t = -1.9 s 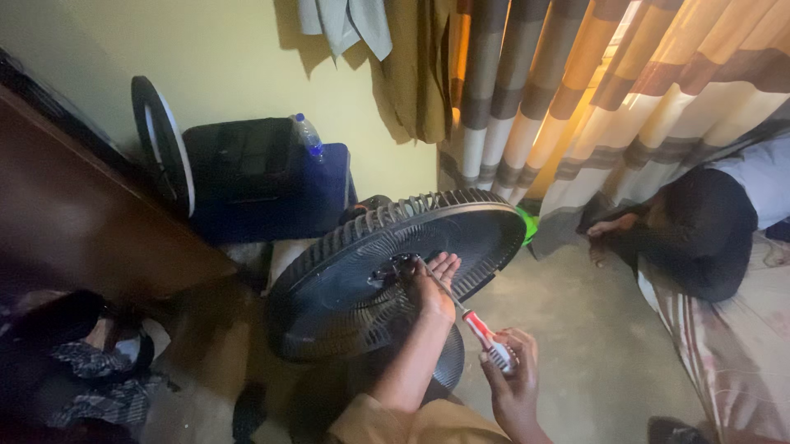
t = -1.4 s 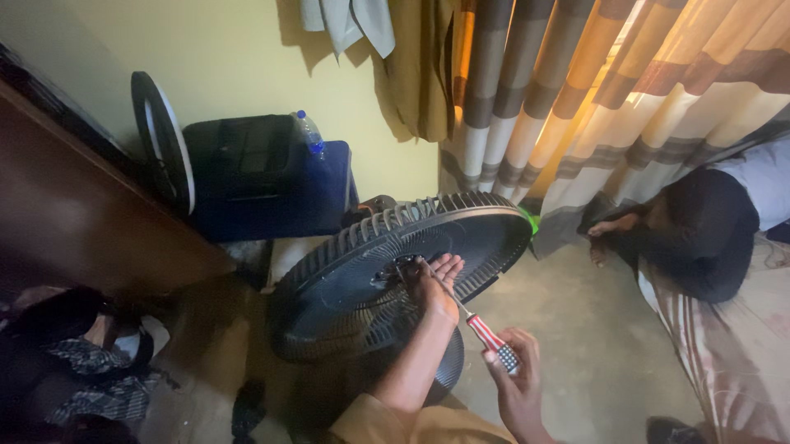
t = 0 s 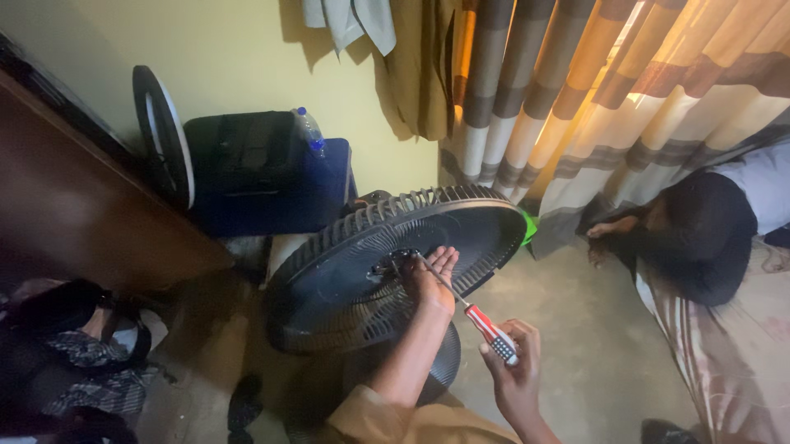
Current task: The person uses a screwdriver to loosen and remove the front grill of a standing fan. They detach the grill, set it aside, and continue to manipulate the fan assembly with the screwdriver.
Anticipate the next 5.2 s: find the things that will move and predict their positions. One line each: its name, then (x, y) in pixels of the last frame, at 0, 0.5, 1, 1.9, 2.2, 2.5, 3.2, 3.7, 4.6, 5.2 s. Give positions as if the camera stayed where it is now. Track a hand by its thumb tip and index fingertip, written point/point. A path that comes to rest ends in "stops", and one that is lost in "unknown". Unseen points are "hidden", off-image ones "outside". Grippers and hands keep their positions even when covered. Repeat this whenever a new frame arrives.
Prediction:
screwdriver with stars-and-stripes handle: (473, 312) (471, 315) (468, 310) (467, 318) (471, 324) (473, 322) (488, 341) (503, 364) (435, 357) (424, 355)
left hand: (414, 255)/(436, 251) (416, 256)/(438, 253) (416, 255)/(434, 252) (411, 256)/(429, 257) (415, 259)/(441, 263) (420, 257)/(443, 265) (428, 267)/(438, 267) (423, 303)/(420, 294) (405, 300)/(412, 295) (400, 297)/(409, 295)
right hand: (486, 348)/(500, 335) (495, 334)/(497, 324) (489, 338)/(496, 328) (484, 352)/(483, 344) (485, 363)/(483, 353) (488, 367)/(486, 355) (510, 381)/(511, 372) (540, 396)/(522, 374) (450, 375)/(440, 362) (435, 370)/(428, 357)

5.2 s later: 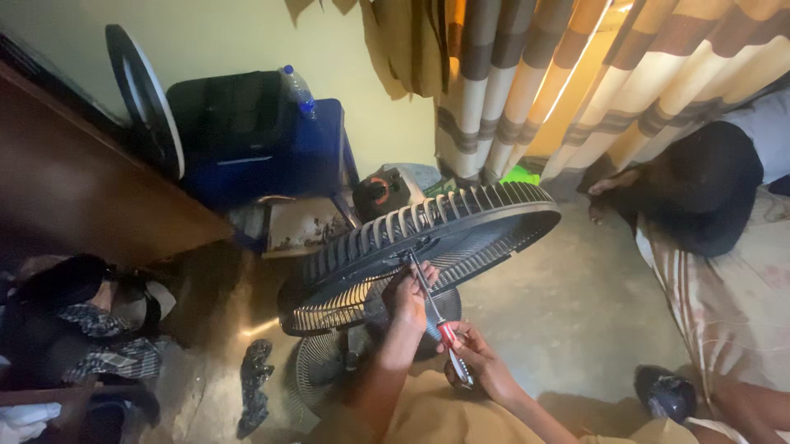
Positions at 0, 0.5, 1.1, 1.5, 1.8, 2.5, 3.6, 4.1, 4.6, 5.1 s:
screwdriver with stars-and-stripes handle: (443, 327) (445, 327) (453, 315) (449, 315) (448, 318) (455, 314) (445, 307) stops
left hand: (413, 267)/(421, 265) (417, 263)/(423, 262) (398, 271)/(409, 282) (428, 261)/(438, 268) (430, 263)/(439, 274) (433, 261)/(446, 269) (441, 284)/(445, 298) (441, 286)/(442, 290) (438, 282)/(439, 288) (433, 282)/(439, 292)
right hand: (455, 342)/(446, 329) (458, 341)/(446, 327) (478, 328)/(462, 318) (465, 323)/(444, 330) (462, 323)/(452, 341) (471, 334)/(456, 323) (464, 336)/(449, 325) (455, 349)/(468, 325) (457, 355)/(464, 325) (470, 340)/(456, 327)

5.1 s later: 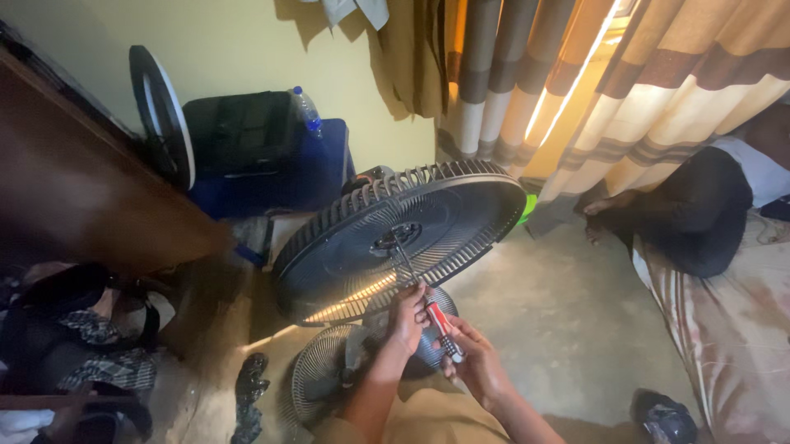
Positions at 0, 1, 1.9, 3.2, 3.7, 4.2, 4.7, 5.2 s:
screwdriver with stars-and-stripes handle: (432, 306) (436, 318) (435, 322) (436, 315) (443, 310) (448, 308) (455, 308) (458, 308)
left hand: (422, 283)/(427, 293) (426, 289)/(430, 302) (419, 287)/(424, 304) (418, 279)/(427, 291) (414, 269)/(416, 280) (403, 254)/(397, 259) stops
right hand: (454, 335)/(442, 325) (443, 346)/(438, 328) (465, 344)/(443, 336) (458, 336)/(439, 324) (462, 329)/(461, 321) (457, 341)/(465, 329) (470, 339)/(478, 328) (475, 335)/(481, 324)

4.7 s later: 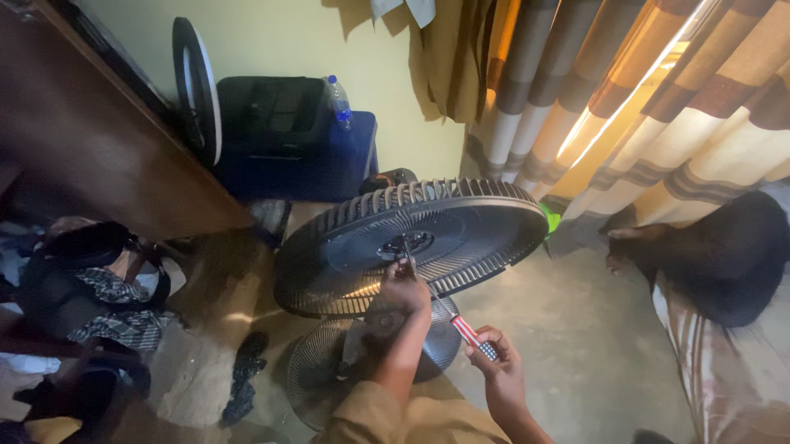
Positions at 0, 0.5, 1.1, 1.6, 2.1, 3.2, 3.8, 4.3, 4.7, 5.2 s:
screwdriver with stars-and-stripes handle: (456, 318) (459, 318) (462, 321) (439, 341) (426, 335) (417, 338) (415, 334) (418, 325) stops
left hand: (412, 259)/(409, 259) (411, 254)/(408, 261) (398, 268)/(401, 268) (395, 284)/(406, 287) (390, 278)/(392, 282) (394, 273)/(395, 274) (380, 280)/(386, 283) (345, 303)/(340, 312) (344, 305)/(340, 299) (343, 308)/(338, 296)
right hand: (467, 352)/(476, 342) (473, 349)/(480, 339) (482, 345)/(481, 340) (465, 363)/(445, 351) (446, 360)/(429, 342) (435, 366)/(419, 347) (435, 362)/(413, 346) (439, 346)/(410, 343) (443, 343)/(420, 341) (438, 344)/(419, 340)

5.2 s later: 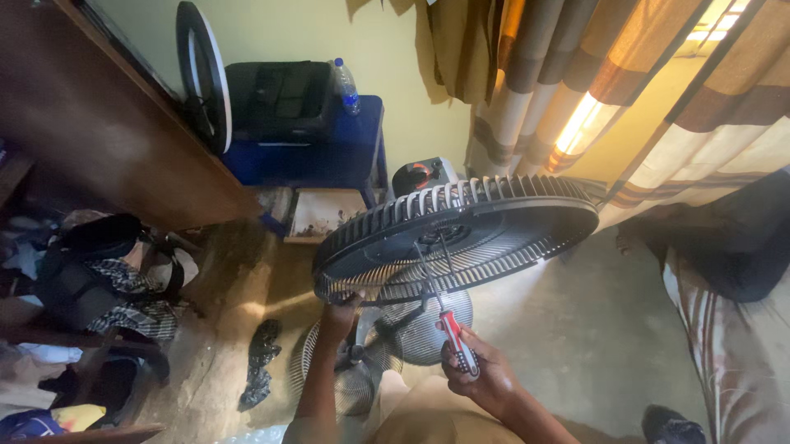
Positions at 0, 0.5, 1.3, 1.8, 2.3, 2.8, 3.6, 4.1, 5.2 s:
screwdriver with stars-and-stripes handle: (446, 314) (447, 314) (446, 315) (448, 313) (441, 310) (445, 303) (444, 305) (445, 300) (431, 307)
left hand: (361, 297)/(356, 285) (362, 294)/(357, 282) (361, 294)/(359, 286) (361, 295)/(356, 282) (363, 300)/(365, 286) (361, 303)/(355, 287) (358, 306)/(354, 292) (369, 295)/(381, 312) (424, 270)/(428, 290)
right hand: (465, 331)/(444, 328) (464, 329)/(442, 326) (463, 329)/(440, 326) (468, 330)/(439, 328) (453, 327)/(436, 323) (445, 325)/(450, 301) (464, 324)/(447, 312) (448, 335)/(455, 310) (447, 327)/(429, 336)

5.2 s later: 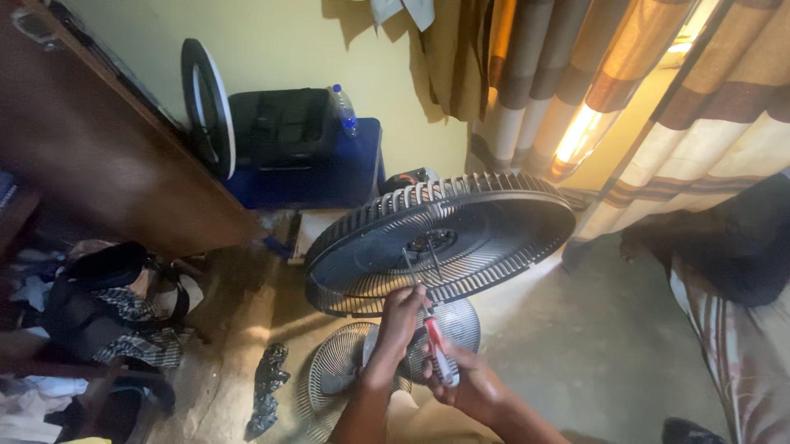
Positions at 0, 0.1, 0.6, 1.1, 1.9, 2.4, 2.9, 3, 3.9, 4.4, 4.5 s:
screwdriver with stars-and-stripes handle: (430, 321) (427, 318) (421, 331) (422, 332) (423, 333) (418, 330) (411, 332) (413, 331) (414, 329) (419, 328) (423, 327)
right hand: (446, 341)/(428, 351) (450, 343)/(424, 348) (438, 360)/(412, 357) (434, 356)/(418, 355) (437, 354)/(415, 352) (433, 360)/(406, 348) (424, 359)/(405, 355) (418, 360)/(402, 355) (429, 353)/(408, 348) (430, 347)/(416, 339) (423, 345)/(417, 334)

